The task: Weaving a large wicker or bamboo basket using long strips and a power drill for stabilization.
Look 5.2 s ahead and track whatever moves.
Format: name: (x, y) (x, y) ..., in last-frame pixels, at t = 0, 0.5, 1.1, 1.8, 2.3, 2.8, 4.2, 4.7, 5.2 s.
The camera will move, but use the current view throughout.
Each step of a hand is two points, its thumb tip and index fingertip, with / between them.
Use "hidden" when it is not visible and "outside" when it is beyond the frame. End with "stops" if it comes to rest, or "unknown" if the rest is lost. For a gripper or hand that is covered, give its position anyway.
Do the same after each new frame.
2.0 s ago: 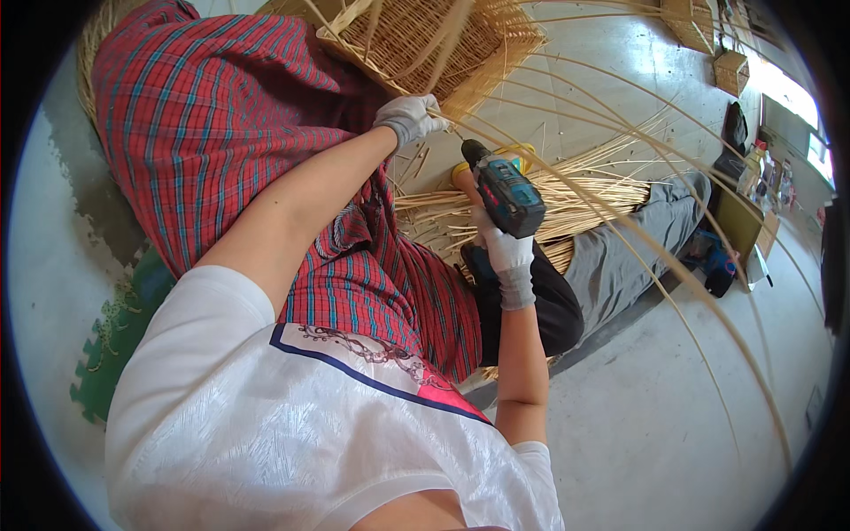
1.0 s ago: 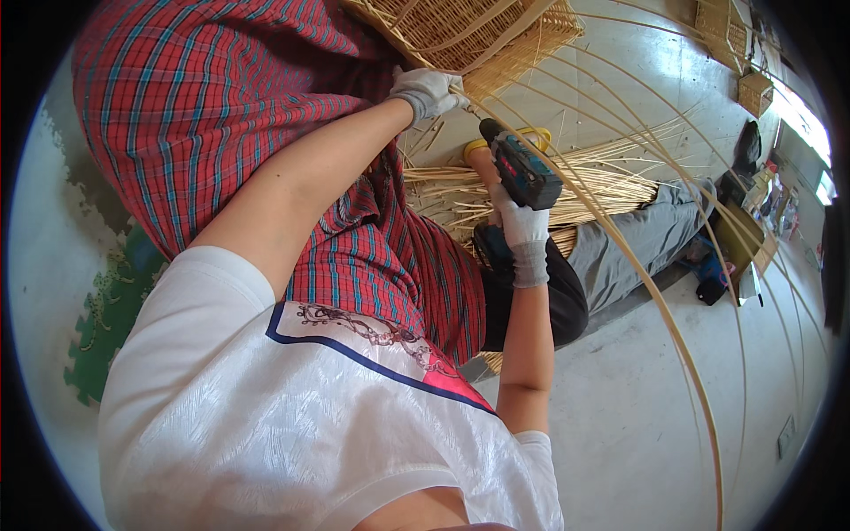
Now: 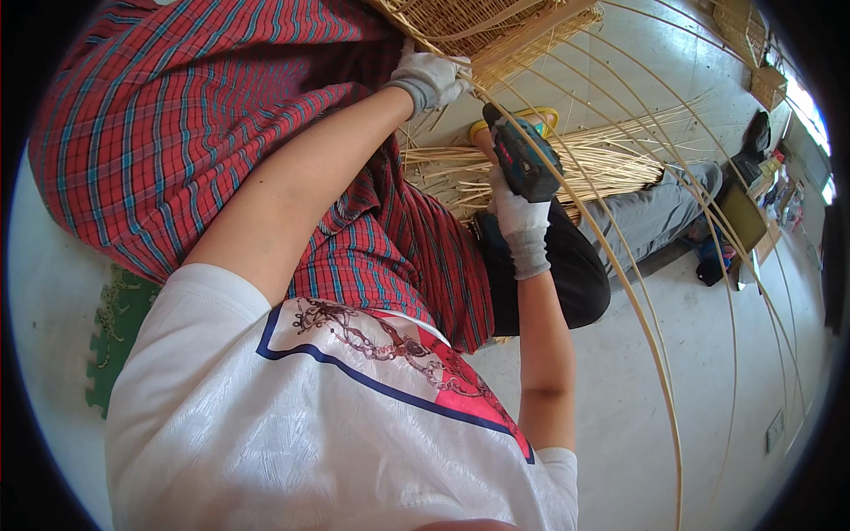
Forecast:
square wicker basket with long stakes: (481, 23) (484, 27) outside outside (549, 8) (545, 7) (569, 27) (597, 39) (580, 44)
teal and black cordless drill: (523, 157) (525, 143) (569, 211) (541, 128) (545, 126) (544, 114) (577, 223) (564, 179) (560, 162)
left hand: (459, 81)/(459, 71) (463, 79)/(460, 70) (480, 49)/(492, 44) (485, 36)/(458, 23) (495, 46)/(466, 34) (493, 47)/(465, 36) (529, 95)/(533, 92) (527, 48)/(511, 34) (511, 78)/(495, 55)
right hand: (498, 166)/(502, 172) (497, 157)/(502, 154) (528, 218)/(530, 203) (509, 147)/(519, 131) (509, 146)/(514, 136) (514, 135)/(515, 148) (536, 234)/(545, 216) (523, 191)/(524, 192) (525, 175)/(525, 169)

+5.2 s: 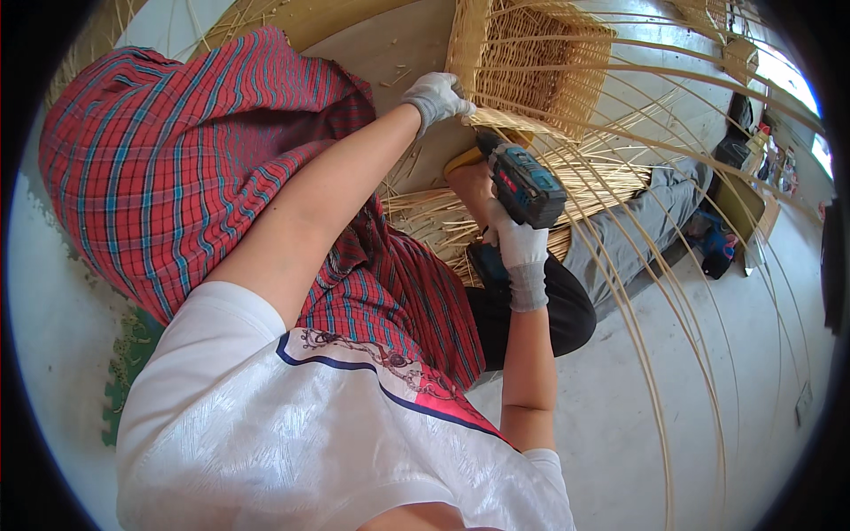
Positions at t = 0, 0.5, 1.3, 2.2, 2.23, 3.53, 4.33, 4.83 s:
square wicker basket with long stakes: (531, 66) (533, 63) (531, 67) (529, 64) (529, 63) (540, 97) (543, 95) (537, 102)
teal and black cordless drill: (526, 183) (530, 178) (532, 176) (559, 200) (565, 208) (583, 265) (597, 274) (566, 241)
left hand: (473, 113)/(456, 94) (478, 116)/(462, 102) (481, 122)/(464, 109) (477, 115)/(458, 98) (476, 114)/(458, 98) (442, 97)/(427, 84) (450, 111)/(436, 102) (454, 134)/(442, 127)
right hand: (495, 202)/(495, 197) (499, 195)/(499, 195) (502, 191)/(500, 209) (517, 212)/(514, 212) (523, 220)/(518, 219) (544, 285)/(560, 252) (548, 276)/(558, 259) (529, 258)/(535, 240)

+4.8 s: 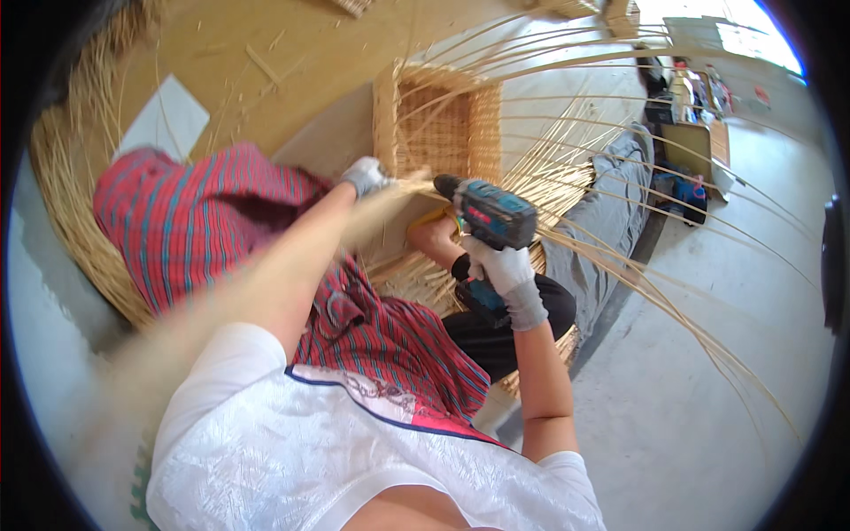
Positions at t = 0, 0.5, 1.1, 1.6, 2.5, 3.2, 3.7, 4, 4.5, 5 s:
square wicker basket with long stakes: (437, 129) (440, 133) (441, 134) (443, 132) (446, 136) (406, 114) stops
teal and black cordless drill: (491, 214) (446, 220) (441, 218) (432, 215) (435, 211) (530, 390) (494, 348) (466, 302) (471, 283) (474, 326)
left hand: (396, 185)/(386, 184) (407, 186)/(391, 186) (405, 187)/(390, 186) (407, 190)/(390, 184) (413, 191)/(392, 180) (350, 236)/(346, 222) (358, 169)/(364, 154) (372, 266)/(380, 259) (384, 271)/(391, 263) (415, 311)/(424, 308)
right hand: (466, 239)/(467, 225) (439, 254)/(442, 244) (436, 249)/(441, 242) (431, 253)/(439, 251) (435, 243)/(443, 242) (481, 405)/(517, 366) (443, 315)/(479, 310) (410, 285)/(439, 269) (410, 275)/(421, 265) (389, 330)/(391, 323)

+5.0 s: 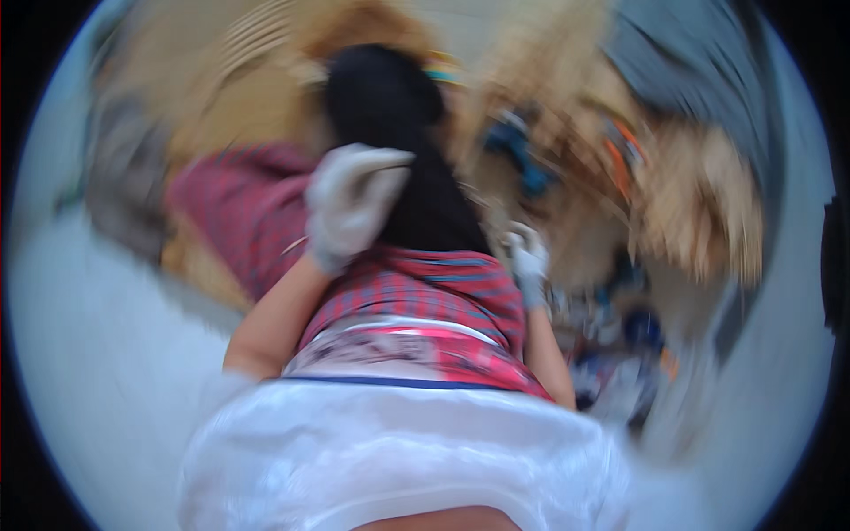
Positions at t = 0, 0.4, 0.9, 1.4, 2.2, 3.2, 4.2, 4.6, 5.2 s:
left hand: (398, 171)/(402, 161) (227, 264)/(226, 258) (319, 311)/(315, 306) (309, 326)/(309, 331) (308, 326)/(314, 323) (314, 318)/(316, 317) (325, 318)/(327, 321) (337, 326)/(338, 319) (328, 310)/(332, 316)
right hand: (512, 234)/(512, 226) (322, 282)/(300, 258) (299, 300)/(305, 297) (295, 309)/(304, 307) (295, 308)/(303, 308) stops

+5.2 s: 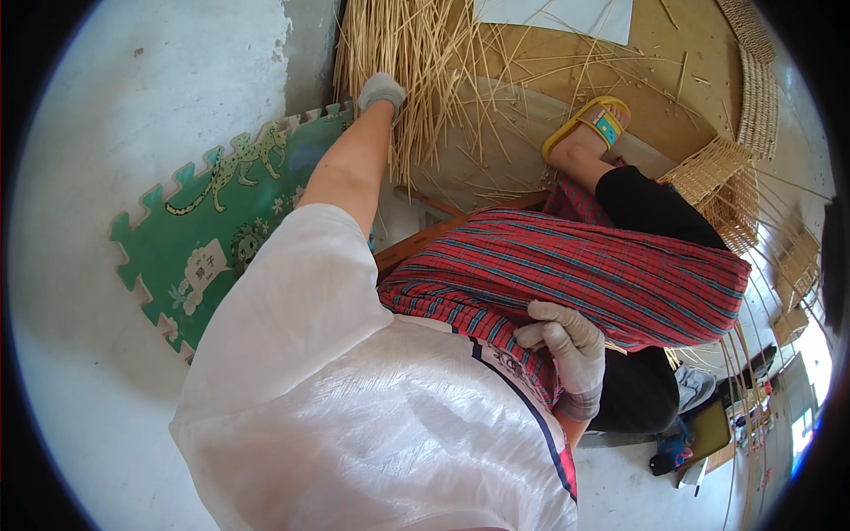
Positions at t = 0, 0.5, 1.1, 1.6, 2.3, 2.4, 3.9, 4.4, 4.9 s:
small bunch of long wicker strips: hidden hidden hidden hidden (319, 36) (311, 32) (499, 125) (675, 310) (677, 307)
left hand: (402, 90)/(390, 92) (374, 92)/(366, 80) (381, 95)/(384, 91) (397, 86)/(381, 84) (328, 85)/(331, 92) (315, 81)/(317, 88) (445, 38)/(464, 13) (335, 84)/(334, 78) (415, 80)/(411, 79)
right hand: (549, 325)/(533, 307) (551, 328)/(534, 309) (554, 328)/(538, 309) (553, 327)/(537, 308) (555, 322)/(539, 301) (555, 323)/(539, 301) (493, 199)/(479, 193) (631, 340)/(619, 318) (637, 337)/(635, 316)

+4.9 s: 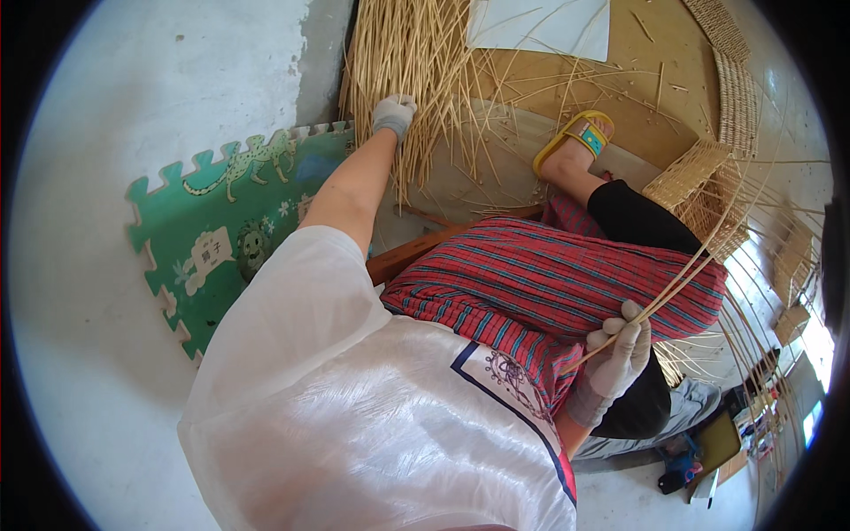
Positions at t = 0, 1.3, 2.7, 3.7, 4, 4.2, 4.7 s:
small bunch of long wicker strips: (671, 289) (675, 275) (636, 491) (400, 439) (489, 494) (608, 479) (632, 359)
left hand: (412, 103)/(409, 103) (355, 91)/(345, 94) (598, 458)/(618, 465) (638, 412)/(637, 414) (674, 372)/(676, 369) (643, 379)/(643, 375) (661, 237)/(658, 251)
right hand: (635, 324)/(630, 305) (636, 315)/(627, 294) (613, 513)/(649, 504) (446, 390)/(441, 387) (502, 478)/(508, 478) (603, 475)/(611, 470) (674, 273)/(699, 257)

